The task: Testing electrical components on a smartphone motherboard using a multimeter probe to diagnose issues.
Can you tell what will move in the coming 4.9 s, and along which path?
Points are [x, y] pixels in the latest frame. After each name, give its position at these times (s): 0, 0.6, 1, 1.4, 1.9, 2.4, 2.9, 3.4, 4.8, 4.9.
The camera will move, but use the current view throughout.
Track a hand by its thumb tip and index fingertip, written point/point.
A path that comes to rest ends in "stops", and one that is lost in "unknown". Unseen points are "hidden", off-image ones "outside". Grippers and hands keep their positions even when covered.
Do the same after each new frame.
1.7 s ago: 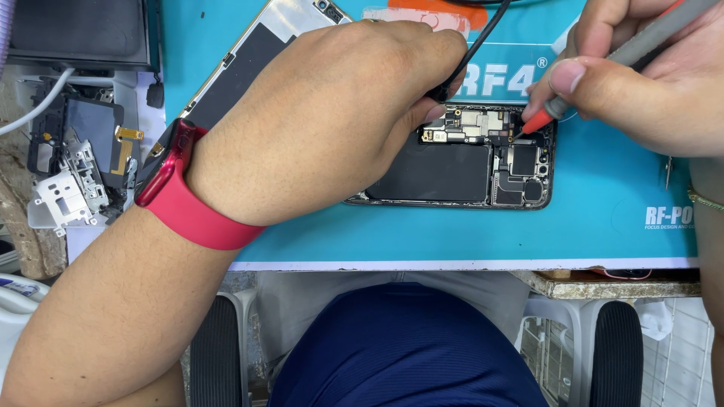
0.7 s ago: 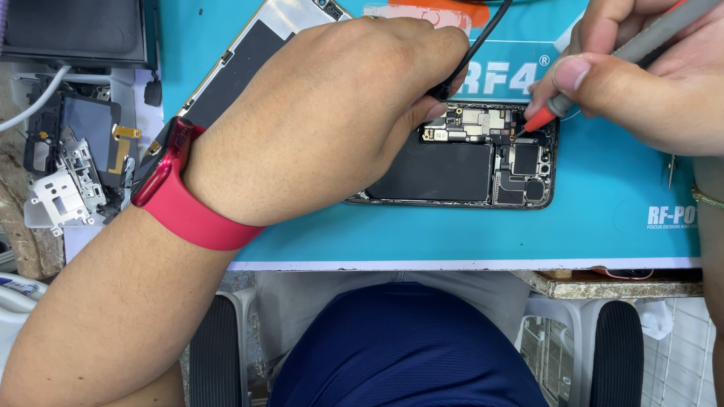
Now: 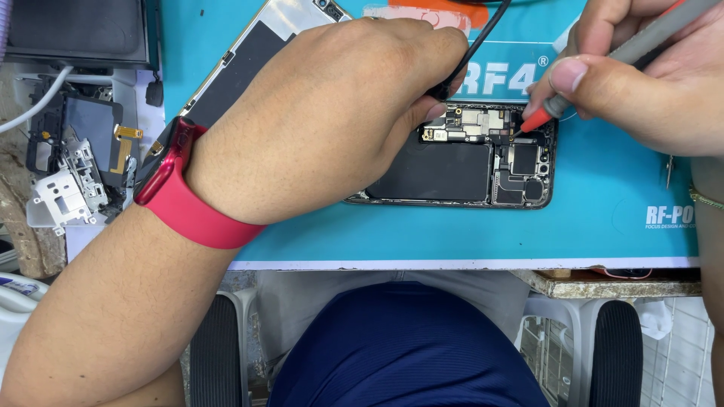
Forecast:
right hand: [550, 59]/[588, 78] [550, 54]/[592, 77] [554, 51]/[594, 71] [556, 51]/[597, 69] [556, 49]/[596, 71] [556, 47]/[597, 67] stops

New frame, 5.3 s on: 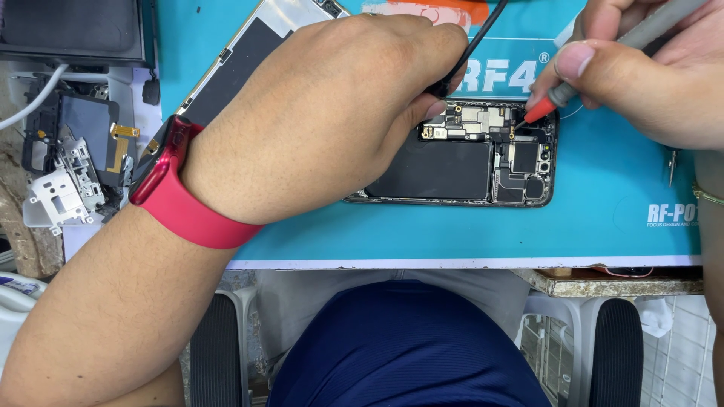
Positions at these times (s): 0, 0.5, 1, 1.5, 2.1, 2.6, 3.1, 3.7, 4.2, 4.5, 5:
red and gray multimeter probe: [636, 38] [636, 37] [635, 35] [633, 35] [593, 41] [629, 38] [612, 48] stops
right hand: [557, 45]/[595, 58] [556, 43]/[597, 59] [561, 42]/[599, 60] [563, 40]/[599, 56] [605, 16]/[568, 31] [555, 57]/[572, 57] [528, 73]/[541, 69] [526, 78]/[540, 69] stops

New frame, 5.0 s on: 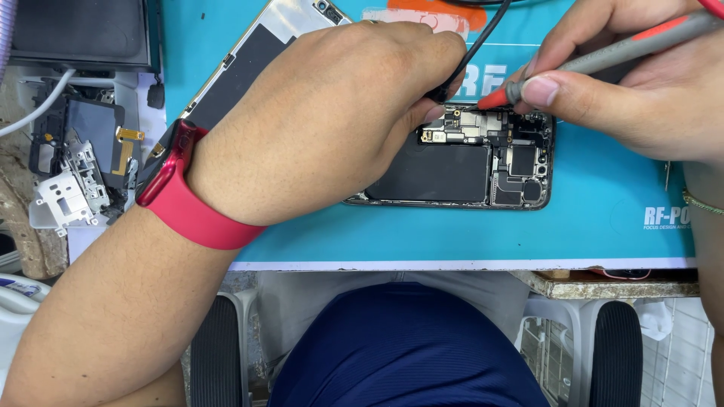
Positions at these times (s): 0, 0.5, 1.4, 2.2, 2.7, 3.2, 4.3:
red and gray multimeter probe: [609, 55] [609, 56] [609, 56] [612, 54] [614, 53] [616, 52] [643, 47]

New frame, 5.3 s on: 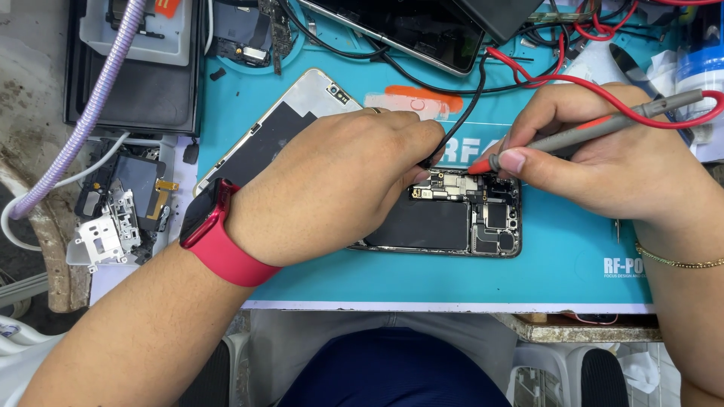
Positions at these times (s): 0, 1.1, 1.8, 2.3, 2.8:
red and gray multimeter probe: [585, 132] [573, 149] stops
right hand: [500, 157]/[515, 158] [487, 176]/[510, 178] stops

